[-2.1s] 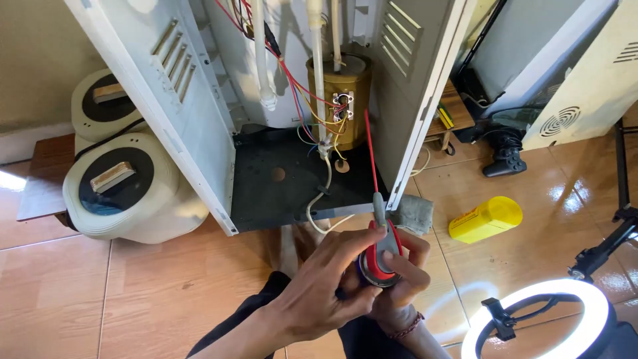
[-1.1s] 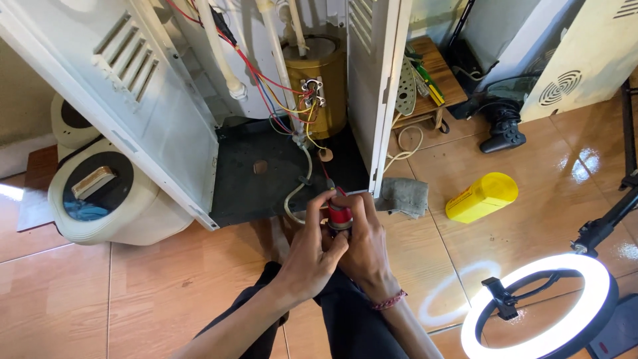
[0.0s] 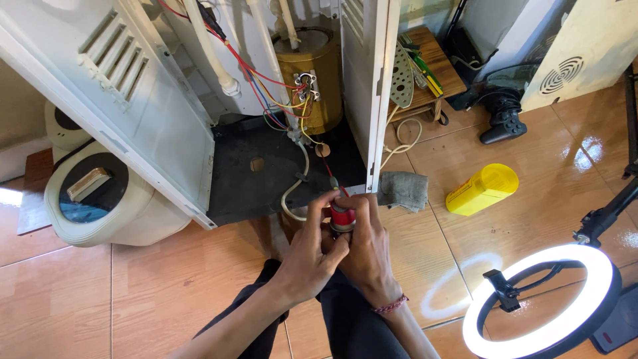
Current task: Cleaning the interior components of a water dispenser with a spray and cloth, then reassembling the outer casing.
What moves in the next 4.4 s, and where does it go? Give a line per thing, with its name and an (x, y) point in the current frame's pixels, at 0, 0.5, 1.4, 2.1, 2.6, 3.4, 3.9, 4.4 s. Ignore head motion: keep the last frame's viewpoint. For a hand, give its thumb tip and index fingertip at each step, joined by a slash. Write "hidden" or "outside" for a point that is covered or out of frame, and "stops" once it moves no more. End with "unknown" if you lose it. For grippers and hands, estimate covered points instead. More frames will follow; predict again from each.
spray can with red cap and straw: (342, 219) (352, 222) (353, 224) (354, 227) (354, 234) (361, 243) (361, 242) (363, 249)
left hand: (346, 241)/(338, 191) (355, 243)/(352, 192) (354, 246)/(353, 195) (353, 252)/(352, 198) (355, 257)/(352, 203) (355, 272)/(357, 213) (353, 271)/(355, 211) (355, 279)/(358, 219)
right hand: (328, 231)/(342, 201) (333, 230)/(355, 204) (333, 233)/(356, 204) (331, 237)/(356, 207) (334, 241)/(357, 213) (339, 249)/(364, 223) (336, 248)/(364, 220) (338, 255)/(368, 225)

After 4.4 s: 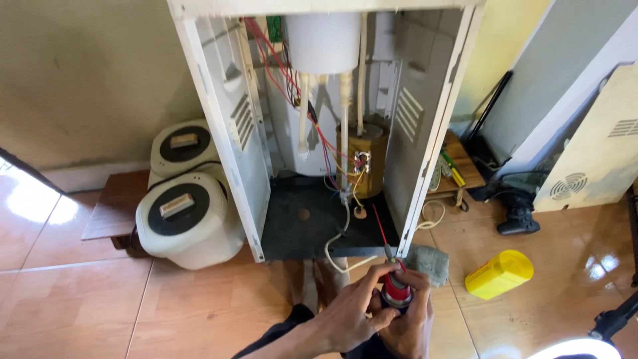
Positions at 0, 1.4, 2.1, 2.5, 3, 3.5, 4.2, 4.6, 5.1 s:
spray can with red cap and straw: (396, 293) (150, 296) (103, 294) (132, 292) (452, 329) (537, 275) (529, 260) (527, 255) (527, 288)
left hand: (389, 315)/(395, 265) (178, 297)/(100, 189) (125, 280)/(55, 179) (156, 278)/(90, 168) (468, 332)/(491, 208) (560, 274)/(587, 141) (551, 261)/(577, 134) (549, 253)/(571, 125) (533, 302)/(552, 188)
right hand: (370, 298)/(400, 274) (130, 259)/(123, 202) (73, 253)/(66, 202) (117, 244)/(96, 195) (406, 253)/(511, 220) (474, 217)/(574, 166) (452, 201)/(563, 154) (463, 202)/(567, 147) (462, 244)/(572, 201)

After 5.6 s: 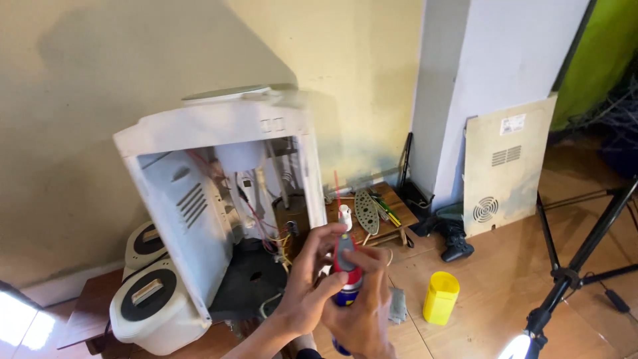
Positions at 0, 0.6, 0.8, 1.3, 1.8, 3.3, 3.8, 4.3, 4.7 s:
spray can with red cap and straw: (347, 281) (339, 310) (329, 327) (387, 330) (422, 336) (413, 338) stops
white open-backed water dispenser: (231, 199) (231, 199) (231, 199) (231, 199) (231, 199) (231, 199) (246, 219) (240, 215) (240, 208)
left hand: (343, 280)/(346, 228) (349, 301)/(347, 261) (340, 321)/(332, 276) (339, 323)/(334, 287) (336, 319)/(333, 287) (182, 251)/(161, 234) (197, 250)/(186, 236) (200, 250)/(190, 244) (201, 251)/(190, 245)
right hand: (321, 283)/(349, 251) (324, 304)/(347, 282) (323, 315)/(340, 299) (375, 322)/(397, 309) (408, 325)/(428, 310) (324, 240)/(335, 225) (324, 238)/(331, 227) (328, 239)/(337, 229) (328, 239)/(337, 228)

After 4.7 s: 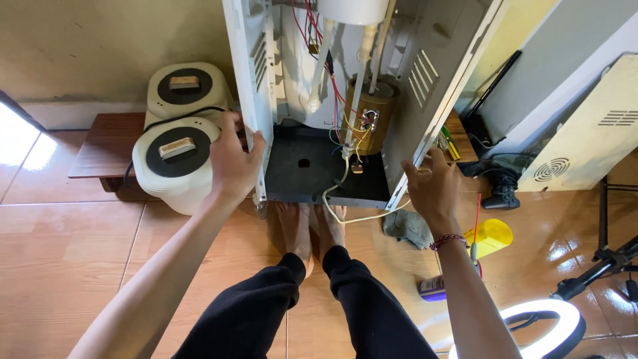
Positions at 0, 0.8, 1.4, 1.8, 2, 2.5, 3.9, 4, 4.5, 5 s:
white open-backed water dispenser: (339, 90) (345, 64) (352, 50) (348, 53) (352, 41) (349, 61) (347, 67) (342, 68) (350, 68) (350, 68)
left hand: (258, 134)/(244, 122) (258, 138)/(247, 121) (262, 140)/(247, 115) (258, 147)/(239, 120) (268, 174)/(257, 149) (285, 188)/(280, 164) (265, 141)/(245, 144) (266, 138)/(242, 140) (257, 157)/(248, 159) (189, 172)/(155, 125)
right hand: (407, 164)/(421, 154) (403, 157)/(419, 155) (401, 154)/(416, 153) (395, 174)/(416, 169) (406, 180)/(425, 159) (432, 192)/(437, 171) (418, 176)/(432, 171) (420, 177)/(434, 171) (313, 206)/(317, 195) (182, 132)/(208, 124)

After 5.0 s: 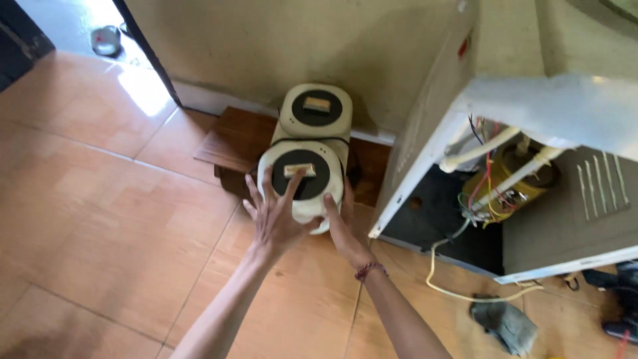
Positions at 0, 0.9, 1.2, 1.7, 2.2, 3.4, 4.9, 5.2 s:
white twin-pot cooker with black lids: (307, 155) (255, 144) stops
small clear spray bottle with green label: (342, 241) (342, 241) (341, 240) (340, 237) (338, 234) (255, 240) stops
left hand: (320, 224)/(302, 171) (260, 201)/(241, 147) (267, 201)/(246, 142) (406, 216)/(383, 186) (347, 253)/(345, 228) (259, 246)/(251, 232) outside/(511, 334) outside/(486, 338)
right hand: (328, 188)/(344, 176) (264, 169)/(288, 156) (279, 222)/(290, 192) (459, 281)/(461, 261) (459, 298)/(457, 281) (266, 267)/(266, 232) (506, 351)/(506, 331) (496, 346)/(500, 336)

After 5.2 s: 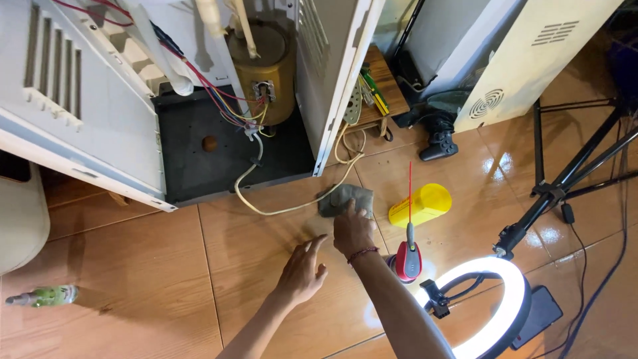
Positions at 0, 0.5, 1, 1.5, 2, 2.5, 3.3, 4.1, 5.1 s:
grey cloth: (345, 201) (290, 234) (210, 267) (208, 249) (123, 292) outside (106, 290) (177, 232) (230, 222)
small clear spray bottle with green label: (47, 296) (47, 296) (47, 296) (47, 296) (47, 296) (47, 296) (95, 295) (155, 251) (199, 238)
left hand: (321, 269)/(324, 235) (318, 265)/(290, 226) (212, 267)/(187, 243) (206, 258)/(175, 226) (95, 298)/(103, 282) outside outside/(8, 290) (70, 217)/(120, 228) (135, 200)/(174, 230)
right hand: (343, 232)/(346, 221) (297, 248)/(307, 252) (220, 272)/(239, 227) (220, 268)/(219, 255) (116, 303)/(129, 284) outside (96, 293)/(109, 283) (168, 228)/(162, 229) (224, 231)/(231, 207)

